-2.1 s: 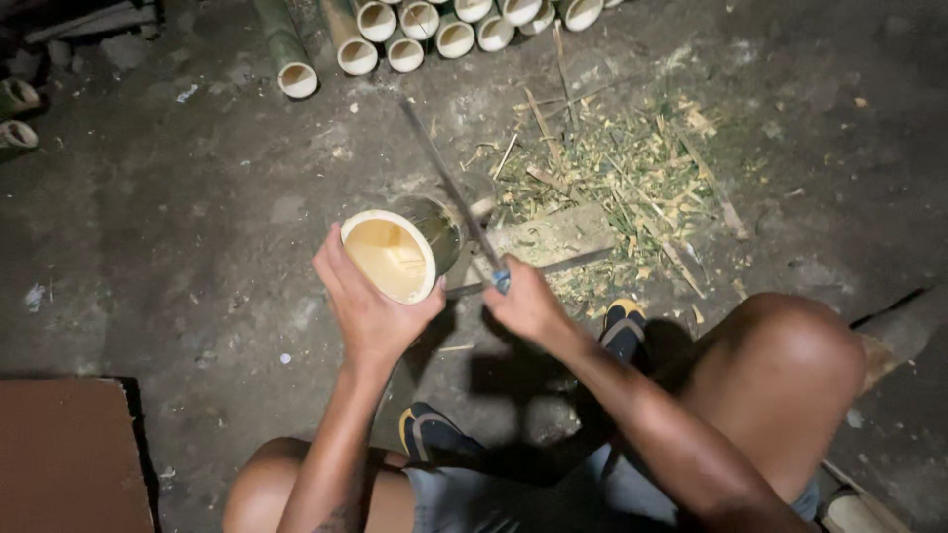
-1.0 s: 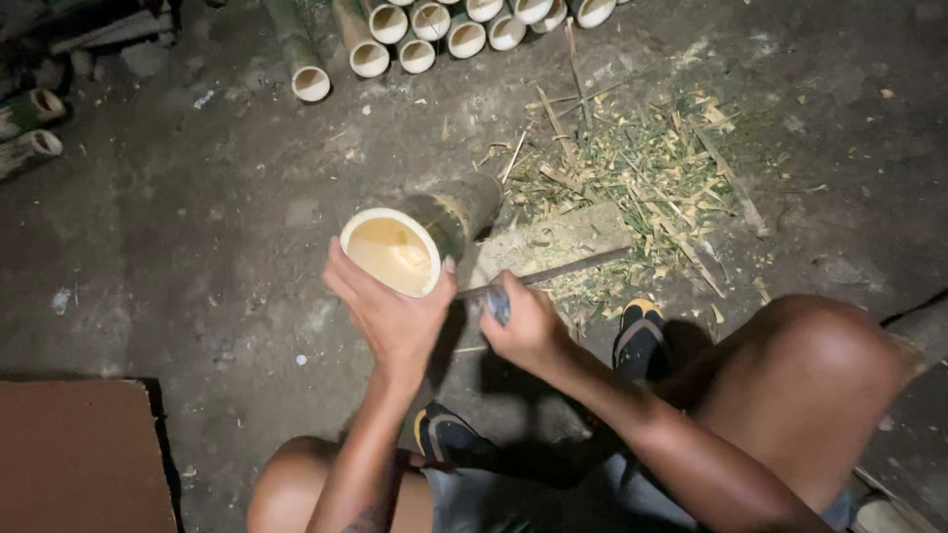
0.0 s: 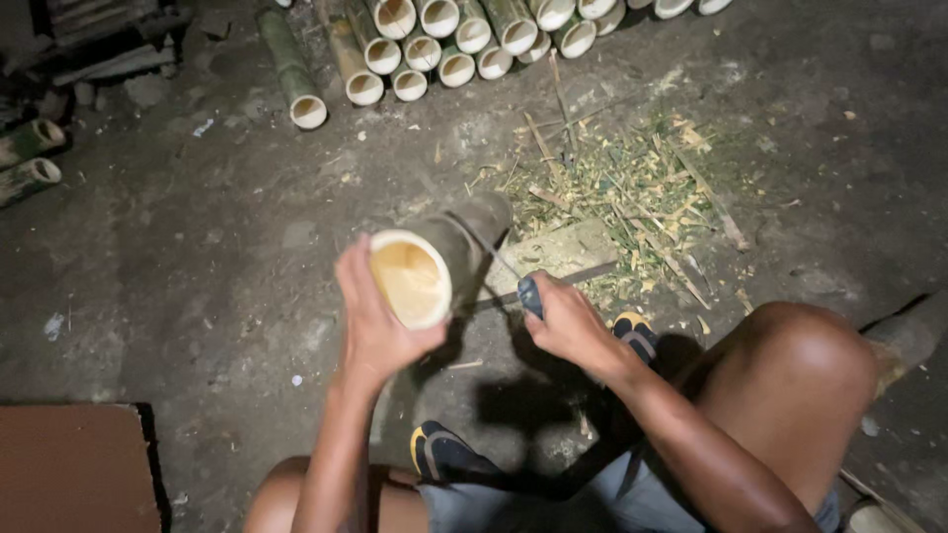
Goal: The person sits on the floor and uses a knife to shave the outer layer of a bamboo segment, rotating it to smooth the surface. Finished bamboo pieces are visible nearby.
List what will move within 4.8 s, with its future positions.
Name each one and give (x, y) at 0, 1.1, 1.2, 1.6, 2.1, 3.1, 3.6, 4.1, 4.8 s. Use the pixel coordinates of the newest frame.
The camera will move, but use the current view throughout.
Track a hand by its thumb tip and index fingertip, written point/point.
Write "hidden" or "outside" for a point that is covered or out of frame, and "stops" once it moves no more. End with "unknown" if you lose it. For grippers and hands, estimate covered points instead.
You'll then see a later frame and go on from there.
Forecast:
long knife with blue handle: (492, 252) (504, 308) (458, 230) (451, 232) (441, 265) (495, 295) (442, 226) (469, 278) (473, 232)
left hand: (443, 313)/(360, 231) (451, 332)/(381, 257) (449, 326)/(375, 253) (441, 328)/(365, 255) (437, 324)/(361, 255) (442, 305)/(353, 248) (431, 300)/(342, 247) (434, 298)/(345, 245) (462, 319)/(388, 244)
right hand: (526, 314)/(527, 288) (509, 329)/(512, 309) (508, 334)/(509, 315) (506, 333)/(513, 314) (511, 321)/(507, 289) (507, 332)/(507, 308) (496, 326)/(503, 307) (497, 314)/(500, 284) (520, 315)/(529, 289)

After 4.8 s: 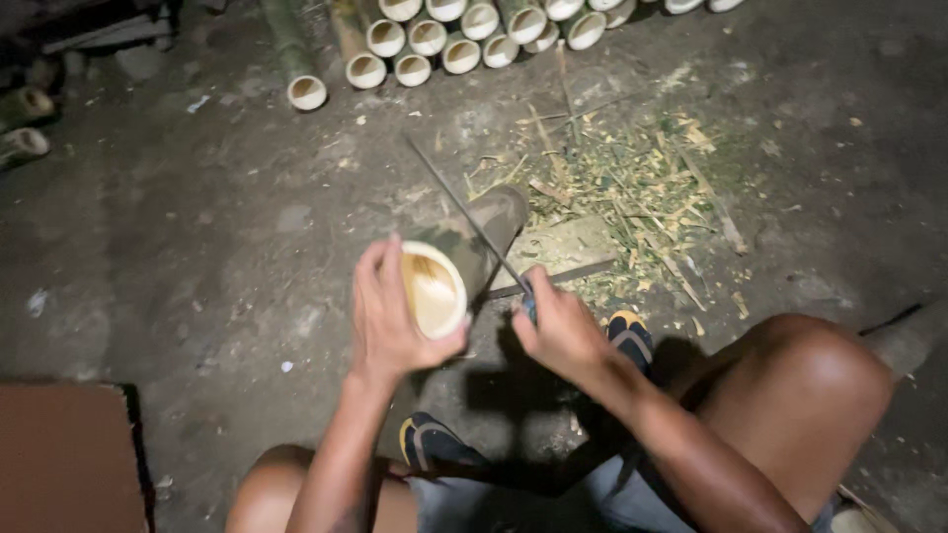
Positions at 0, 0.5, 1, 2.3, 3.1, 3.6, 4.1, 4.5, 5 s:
large green bamboo segment: (456, 256) (465, 263) (459, 259) (434, 248) (425, 244) (446, 212) (439, 178) (387, 126) (355, 176)
long knife with blue handle: (476, 225) (519, 310) (486, 219) (491, 296) (463, 220) (486, 204) (537, 226) (540, 229) (522, 245)
left hand: (462, 315)/(390, 236) (468, 335)/(412, 256) (465, 318)/(408, 243) (438, 282)/(360, 221) (434, 275)/(354, 216) (443, 254)/(389, 161) (489, 210)/(411, 200) (421, 126)/(336, 132) (392, 177)/(319, 201)
right hand: (520, 312)/(530, 286) (514, 313)/(523, 284) (518, 305)/(532, 280) (495, 298)/(499, 269) (505, 300)/(512, 280) (531, 279)/(542, 263) (540, 291)/(549, 276) (539, 289)/(553, 281) (525, 301)/(537, 272)

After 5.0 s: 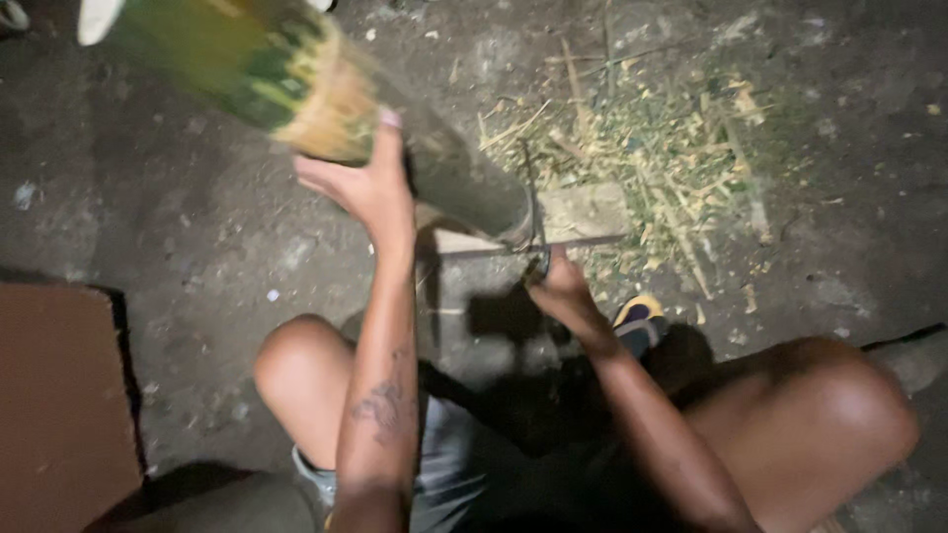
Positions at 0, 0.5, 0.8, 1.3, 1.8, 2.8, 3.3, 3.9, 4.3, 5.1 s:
large green bamboo segment: (353, 116) (334, 116) (314, 139) (311, 161) (309, 158) (305, 150) (304, 149) (307, 153) (301, 156) (295, 147)
long knife with blue handle: (535, 215) (527, 235) (532, 236) (513, 227) (519, 232) (489, 226) (464, 222) (521, 213) (534, 235) (546, 221)
left hand: (395, 122)/(310, 140) (395, 132)/(298, 137) (377, 161)/(301, 153) (372, 171)/(299, 170) (371, 174)/(302, 163) (372, 175)/(300, 173) (372, 166)/(298, 171) (373, 170)/(292, 174) stops
right hand: (530, 276)/(547, 246) (538, 287)/(542, 266) (544, 295)/(555, 259) (520, 299)/(530, 266) (519, 281)/(533, 252) (509, 303)/(519, 271) (499, 292)/(507, 246) (518, 297)/(528, 264) (532, 297)/(536, 263) (539, 285)/(550, 253)

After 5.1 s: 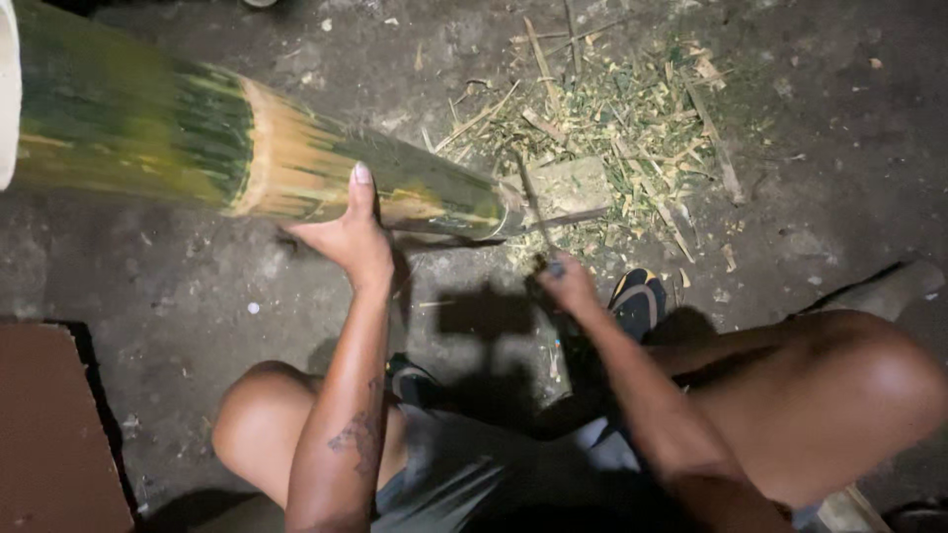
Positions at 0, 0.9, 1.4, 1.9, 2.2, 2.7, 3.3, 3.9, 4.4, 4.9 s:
large green bamboo segment: (281, 157) (279, 164) (288, 172) (290, 179) (275, 168) (284, 164) (266, 157) (269, 153) (276, 156) (280, 148)
long knife with blue handle: (535, 212) (508, 211) (507, 245) (471, 231) (515, 222) (507, 253) (535, 259) (506, 229) (510, 238) (530, 235)
left hand: (362, 176)/(282, 189) (358, 171)/(275, 192) (361, 175)/(276, 200) (363, 181)/(278, 209) (353, 173)/(270, 225) (360, 182)/(276, 194) (349, 174)/(276, 192) (352, 168)/(279, 184) (358, 178)/(285, 184) (349, 162)/(275, 179)
right hand: (534, 275)/(541, 242) (508, 285)/(513, 244) (511, 284)/(512, 240) (516, 296)/(513, 253) (526, 278)/(532, 255) (517, 291)/(521, 255) (528, 281)/(530, 260) (522, 277)/(529, 240) (535, 288)/(539, 253) (529, 295)/(543, 268)

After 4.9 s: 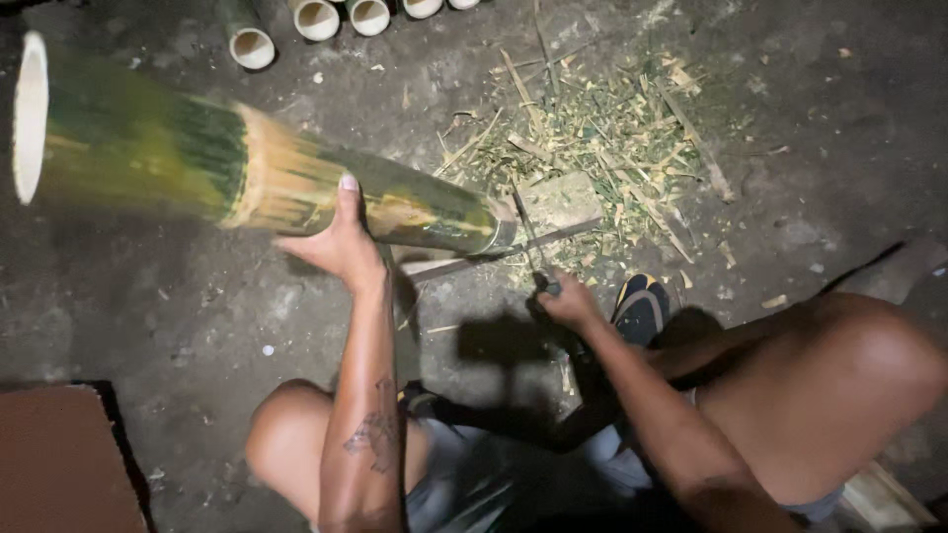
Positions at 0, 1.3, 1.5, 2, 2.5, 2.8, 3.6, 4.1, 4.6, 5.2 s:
large green bamboo segment: (279, 173) (313, 170) (299, 165) (298, 172) (298, 167) (293, 176) (285, 168) (279, 177) (270, 188) (278, 181)
long knife with blue handle: (532, 237) (525, 256) (512, 247) (505, 250) (479, 226) (517, 227) (534, 223) (514, 255) (471, 235) (534, 253)
left hand: (344, 181)/(276, 204) (363, 208)/(322, 181) (354, 201)/(298, 181) (350, 204)/(303, 177) (347, 196)/(293, 180) (341, 191)/(286, 175) (338, 187)/(282, 175) (331, 197)/(277, 193) (322, 191)/(255, 201) (323, 189)/(255, 206)
right hand: (535, 296)/(548, 268) (512, 276)/(518, 258) (514, 288)/(522, 266) (521, 290)/(523, 273) (512, 305)/(515, 281) (520, 280)/(523, 258) (529, 290)/(533, 275) (518, 289)/(522, 263) (507, 295)/(508, 276) (532, 289)/(536, 264)

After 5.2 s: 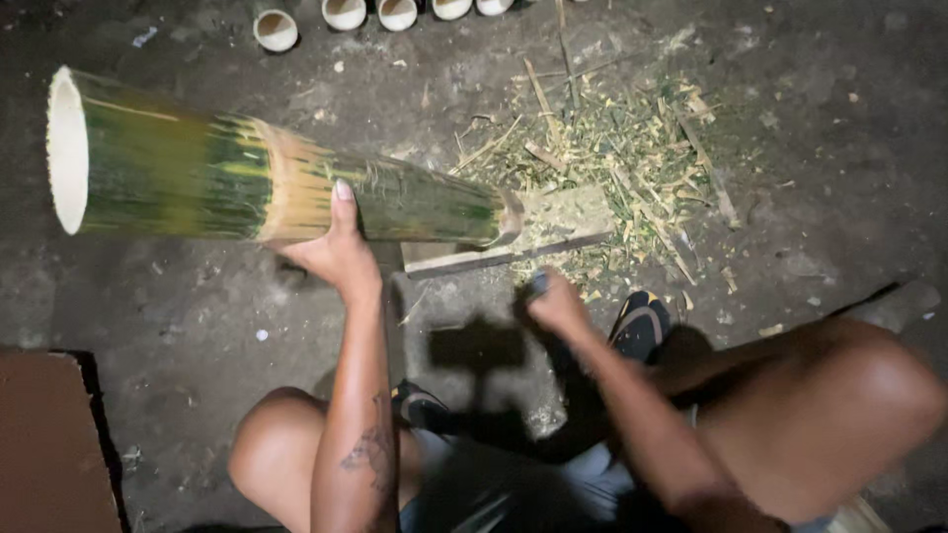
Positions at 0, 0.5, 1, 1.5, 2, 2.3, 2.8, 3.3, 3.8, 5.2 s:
large green bamboo segment: (296, 185) (298, 187) (288, 154) (301, 180) (302, 179) (294, 182) (282, 179) (296, 189) (292, 200) (286, 207)
long knife with blue handle: (535, 272) (531, 246) (524, 247) (436, 232) (451, 242) (511, 276) (496, 274) (475, 245) (449, 250) (519, 255)
left hand: (340, 196)/(270, 207) (341, 185)/(266, 203) (338, 186)/(280, 170) (342, 220)/(301, 182) (344, 222)/(298, 190) (339, 217)/(294, 185) (335, 208)/(291, 190) (336, 213)/(281, 203) (334, 212)/(279, 205) (325, 205)/(261, 214)
right hand: (531, 308)/(536, 284) (524, 311)/(532, 298) (536, 312)/(545, 302) (505, 322)/(506, 297) (508, 328)/(510, 304) (521, 308)/(521, 296) (509, 316)/(510, 290) (512, 317)/(516, 295) (504, 326)/(505, 302) (518, 319)/(524, 306)

